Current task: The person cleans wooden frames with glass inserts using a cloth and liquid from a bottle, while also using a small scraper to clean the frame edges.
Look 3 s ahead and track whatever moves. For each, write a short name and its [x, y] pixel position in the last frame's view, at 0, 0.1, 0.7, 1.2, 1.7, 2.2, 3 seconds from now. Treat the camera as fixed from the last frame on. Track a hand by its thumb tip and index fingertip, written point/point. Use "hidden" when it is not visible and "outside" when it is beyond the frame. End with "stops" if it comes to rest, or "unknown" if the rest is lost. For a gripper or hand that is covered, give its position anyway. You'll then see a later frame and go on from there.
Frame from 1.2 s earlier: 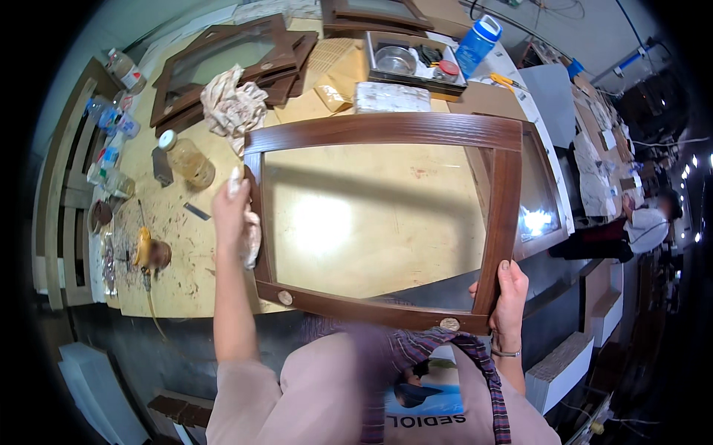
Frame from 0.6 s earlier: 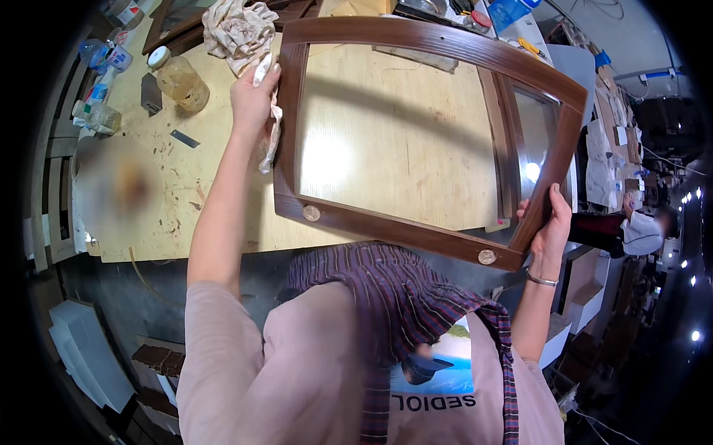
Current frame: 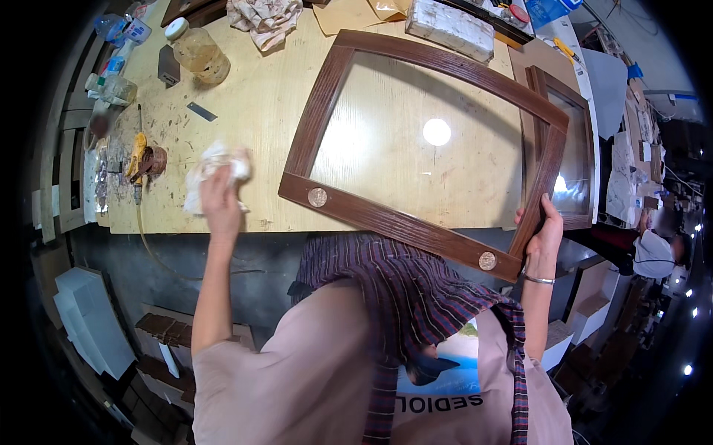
brown wooden frame with glass insert: [429, 145] [429, 146] [434, 136] [453, 139] [459, 137] [416, 164] [398, 161]
stained white cloth: [218, 176] [226, 169] [459, 181] [452, 91] [462, 109] [293, 130] [303, 176]
small flat metal scraper blade: [202, 111] [202, 111] [202, 111] [202, 111] [202, 111] [202, 111] [205, 129]
left hand: [238, 184]/[239, 166] [253, 180]/[253, 160] [477, 242]/[508, 233] [518, 166]/[548, 154] [523, 192]/[549, 180] [325, 130]/[326, 120] [198, 138]/[200, 126]
right hand: [545, 193]/[534, 197] [542, 194]/[532, 197] [547, 172]/[535, 174] [555, 192]/[538, 191] [553, 203]/[535, 205] [508, 199]/[496, 205] [498, 189]/[489, 198]

